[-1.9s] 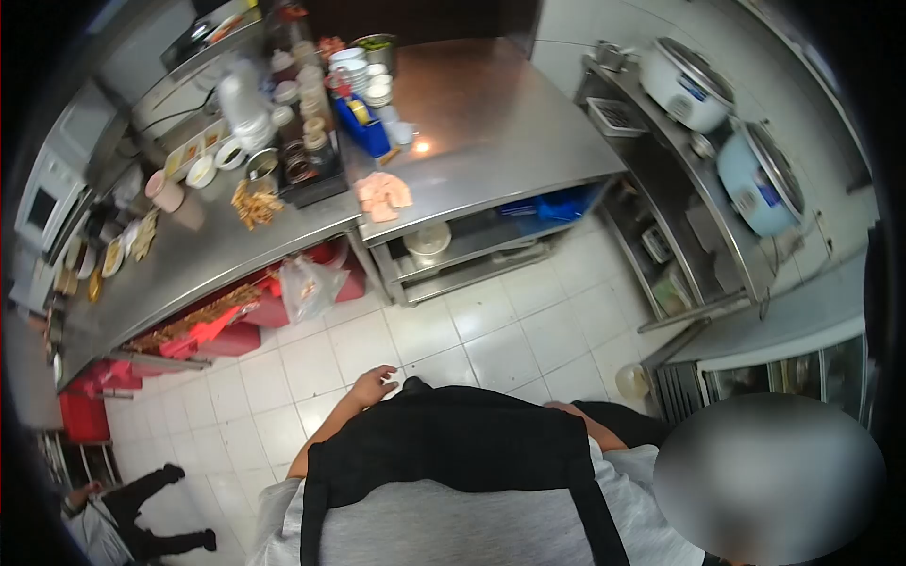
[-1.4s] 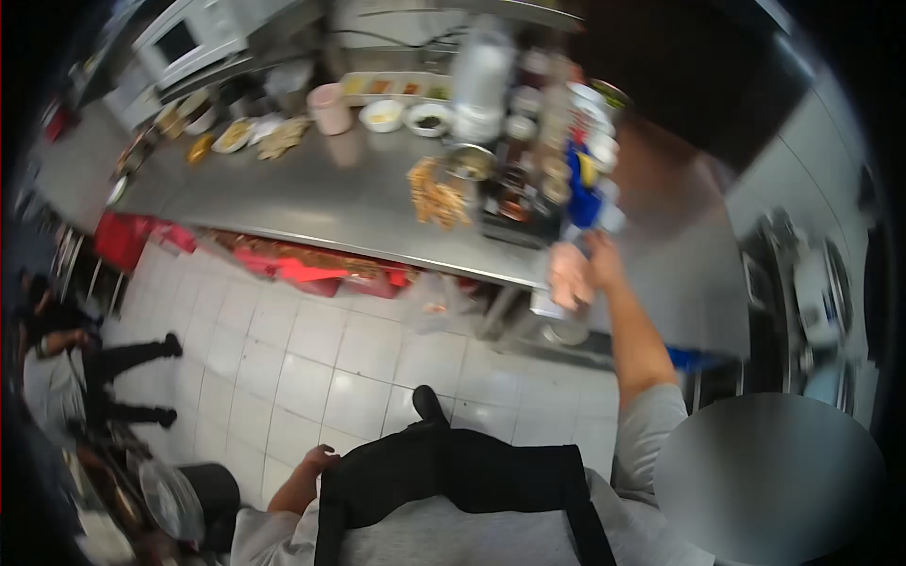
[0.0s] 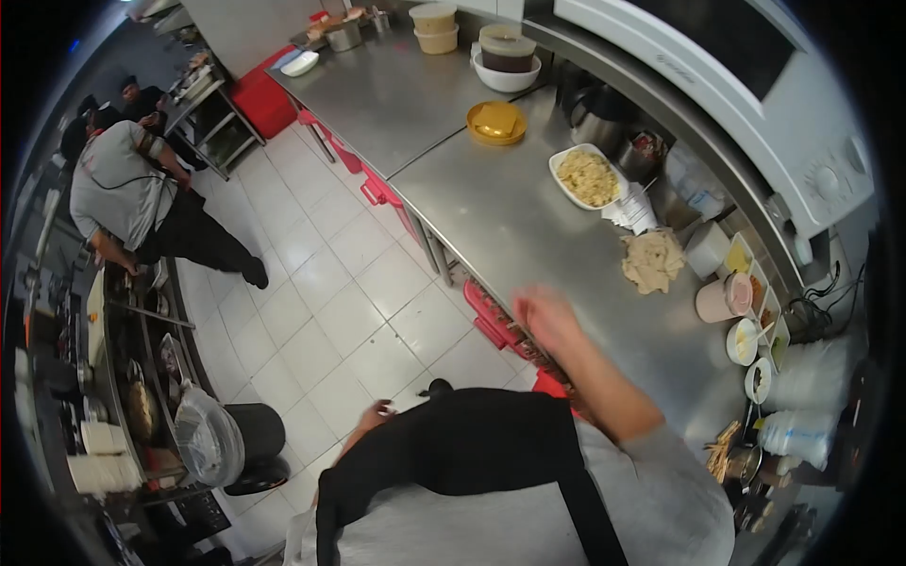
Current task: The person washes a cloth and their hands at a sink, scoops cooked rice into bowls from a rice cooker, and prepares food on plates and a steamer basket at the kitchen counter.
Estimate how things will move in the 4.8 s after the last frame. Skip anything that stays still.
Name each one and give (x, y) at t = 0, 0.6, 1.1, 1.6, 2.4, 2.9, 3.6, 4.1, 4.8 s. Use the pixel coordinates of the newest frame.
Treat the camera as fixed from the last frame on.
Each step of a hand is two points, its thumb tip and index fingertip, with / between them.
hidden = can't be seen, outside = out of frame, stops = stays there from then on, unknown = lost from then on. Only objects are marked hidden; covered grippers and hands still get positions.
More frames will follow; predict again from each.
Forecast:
yellow plastic lid: (495, 123) (500, 125) (477, 101) (478, 3) (512, 32) (513, 34) (513, 34) (513, 34) hidden
small clear plastic cup with hinged lid: hidden (478, 53) (478, 53) (478, 53) (459, 67) (424, 94) (601, 182) (590, 181) (663, 216)
white square bowl of fried rice: (586, 177) (586, 177) (586, 177) (586, 177) (586, 177) (580, 160) (560, 256) (572, 247) (572, 247)
beige cloth: (654, 259) (654, 259) (654, 259) (654, 259) (654, 259) (654, 259) (654, 259) (660, 253) (675, 255)
left hand: (394, 413)/(390, 403) (289, 310)/(288, 305) (276, 149)/(279, 142) (417, 52)/(426, 41) (454, 62)/(465, 55) (416, 91)/(431, 78) (611, 162)/(630, 164) (599, 164)/(618, 174) (653, 203)/(681, 197)
right hand: (521, 290)/(519, 294) (527, 131)/(534, 139) (505, 105)/(506, 109) (481, 15)/(479, 10) (478, 29)/(500, 19) (554, 128)/(572, 122) (558, 282)/(568, 284) (637, 246)/(651, 236) (669, 248)/(681, 243)

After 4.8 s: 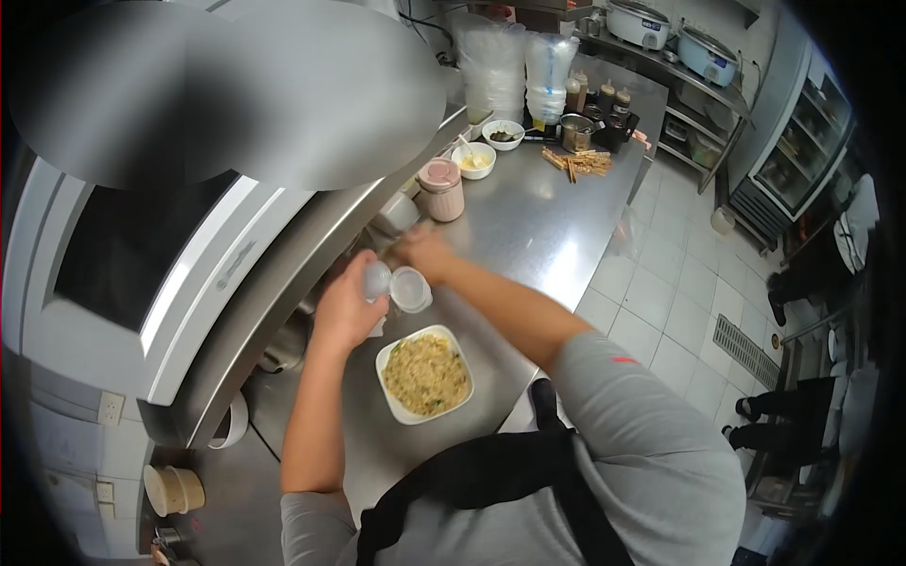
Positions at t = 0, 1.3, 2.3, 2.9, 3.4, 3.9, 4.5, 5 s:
pink cloth: (641, 139) (700, 128) hidden (847, 214) (860, 233) (852, 210) (843, 213) (843, 214)
beige cloth: (401, 249) (701, 390) (773, 358) hidden hidden hidden (839, 202) (839, 202)
beige cloth: hidden (702, 395) (775, 351) hidden hidden hidden (854, 215) (854, 215)
left hand: (383, 300)/(370, 263) (685, 160)/(698, 143) (726, 151)/(725, 149) (831, 204)/(829, 211) (855, 229)/(854, 234) (848, 200)/(847, 196) (836, 199)/(836, 198) (838, 201)/(838, 199)
right hand: (406, 264)/(398, 249) (714, 375)/(714, 374) (790, 330)/(789, 332) (840, 218)/(839, 219) (857, 238)/(857, 237) unknown

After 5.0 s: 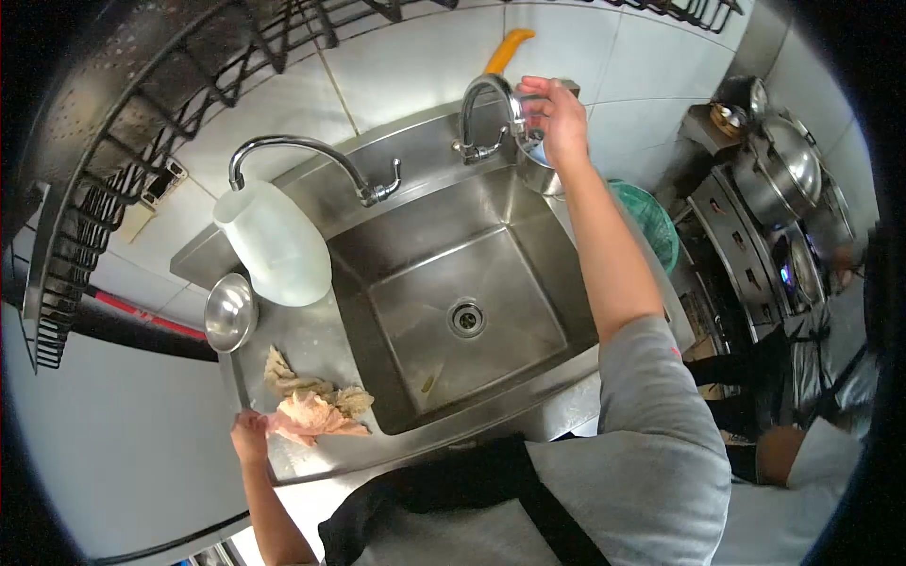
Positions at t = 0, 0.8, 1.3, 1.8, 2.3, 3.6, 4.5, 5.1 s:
pink cloth: (311, 417) (504, 239) (513, 245) (521, 250) (548, 217) (526, 243) (511, 244) (524, 211)
left hand: (261, 422)/(257, 418) (495, 203)/(494, 198) (477, 191)/(501, 197) (506, 192)/(524, 200) (518, 205)/(524, 206) (518, 203)/(528, 205) (511, 207)/(521, 214) (508, 198)/(516, 201)
right hand: (552, 81)/(524, 79) (509, 190)/(499, 183) (482, 197)/(490, 182) (506, 189)/(516, 207) (562, 173)/(557, 170) (520, 189)/(523, 205) (509, 198)/(515, 212) (524, 179)/(530, 178)

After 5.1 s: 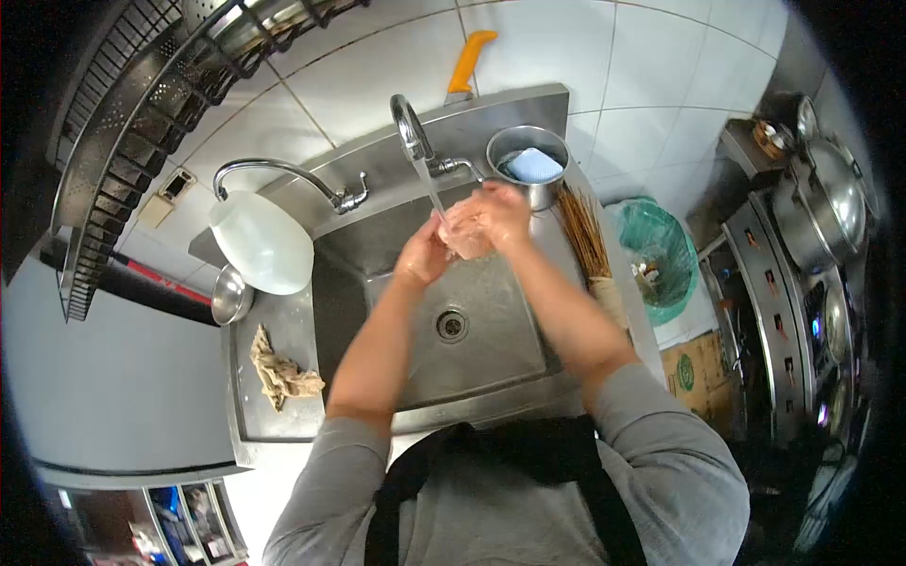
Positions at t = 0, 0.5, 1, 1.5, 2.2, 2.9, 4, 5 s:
pink cloth: (469, 229) (474, 230) (480, 230) (458, 248) (464, 258) (473, 260) hidden (309, 444)
left hand: (446, 217)/(461, 218) (456, 228)/(469, 228) (438, 221)/(455, 226) (466, 231)/(468, 241) (427, 205)/(425, 204) (477, 252)/(478, 239) (472, 299)/(472, 311) (221, 352)/(219, 351)
right hand: (473, 196)/(481, 194) (449, 221)/(461, 219) (483, 185)/(477, 189) (443, 199)/(447, 199) (452, 193)/(455, 208) (467, 224)/(444, 233) (441, 383)/(427, 375) (429, 203)/(425, 208)

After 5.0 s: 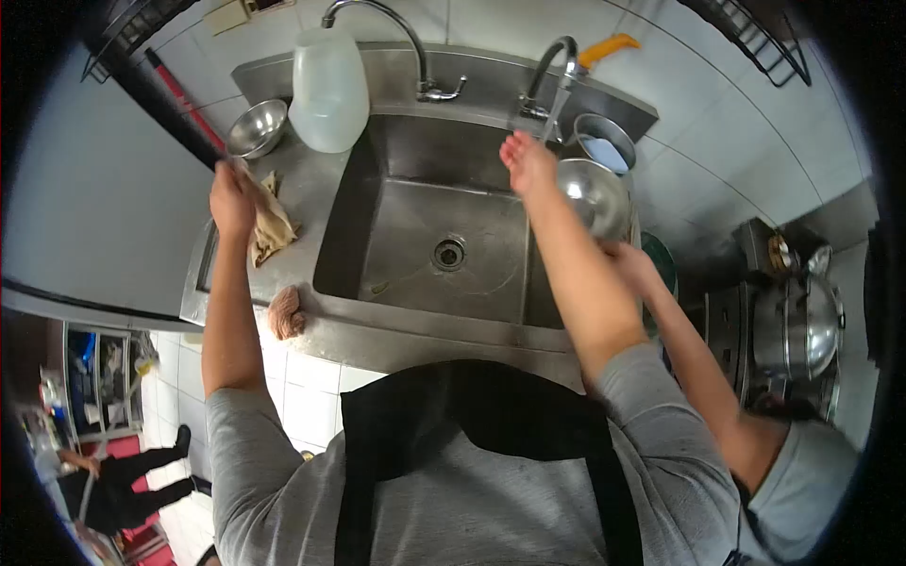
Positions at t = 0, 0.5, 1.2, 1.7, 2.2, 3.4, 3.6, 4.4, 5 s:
beige cloth: (266, 215) (453, 148) (540, 171) (516, 163) (512, 185) (518, 162) (551, 143) hidden hidden
left hand: (240, 171)/(236, 170) (462, 79)/(458, 78) (544, 151)/(539, 154) (502, 133)/(521, 141) (506, 158)/(514, 171) (539, 111)/(526, 87) (542, 158)/(528, 114) (517, 138)/(526, 133) (495, 216)/(486, 238)
right hand: (523, 132)/(517, 134) (482, 140)/(483, 129) (552, 128)/(554, 141) (528, 128)/(526, 137) (521, 127)/(527, 142) (519, 127)/(521, 122) (560, 120)/(562, 113) (508, 136)/(505, 121) (423, 286)/(415, 279)

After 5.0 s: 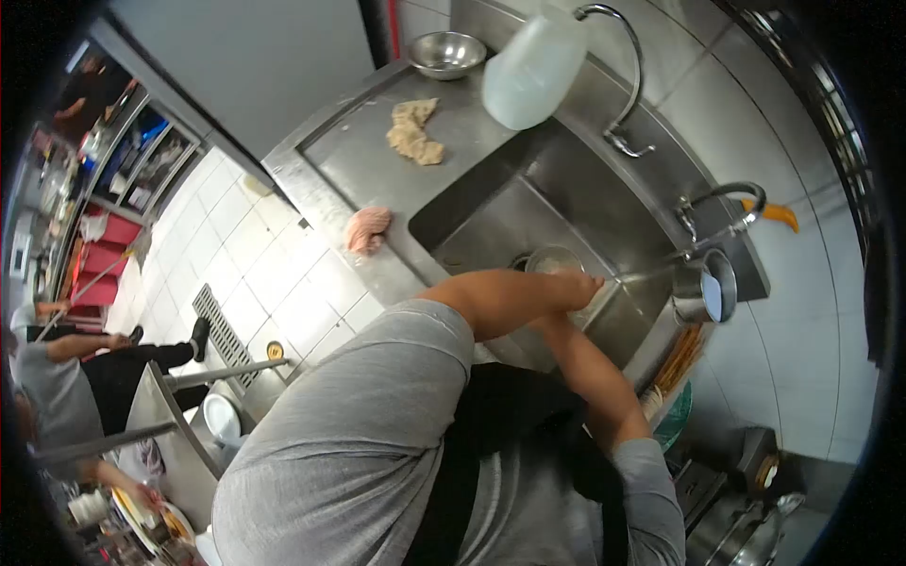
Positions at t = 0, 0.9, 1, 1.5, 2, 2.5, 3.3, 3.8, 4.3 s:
beige cloth: (413, 133) (537, 168) (585, 228) (681, 260) (656, 259) (629, 258) (660, 250) (664, 240) (665, 252)
left hand: (602, 282)/(579, 292) (459, 181)/(495, 149) (511, 200)/(558, 179) (662, 261)/(669, 249) (666, 239)/(657, 241) (656, 262)/(657, 251) (662, 253)/(656, 264) (675, 232)/(675, 227) (671, 201)/(669, 209)
right hand: (504, 294)/(501, 283) (602, 154)/(611, 143) (639, 196)/(645, 186) (724, 243)/(728, 234) (669, 224)/(663, 237) (657, 247)/(661, 252) (671, 223)/(672, 233) (697, 245)/(697, 251) (711, 240)/(708, 247)

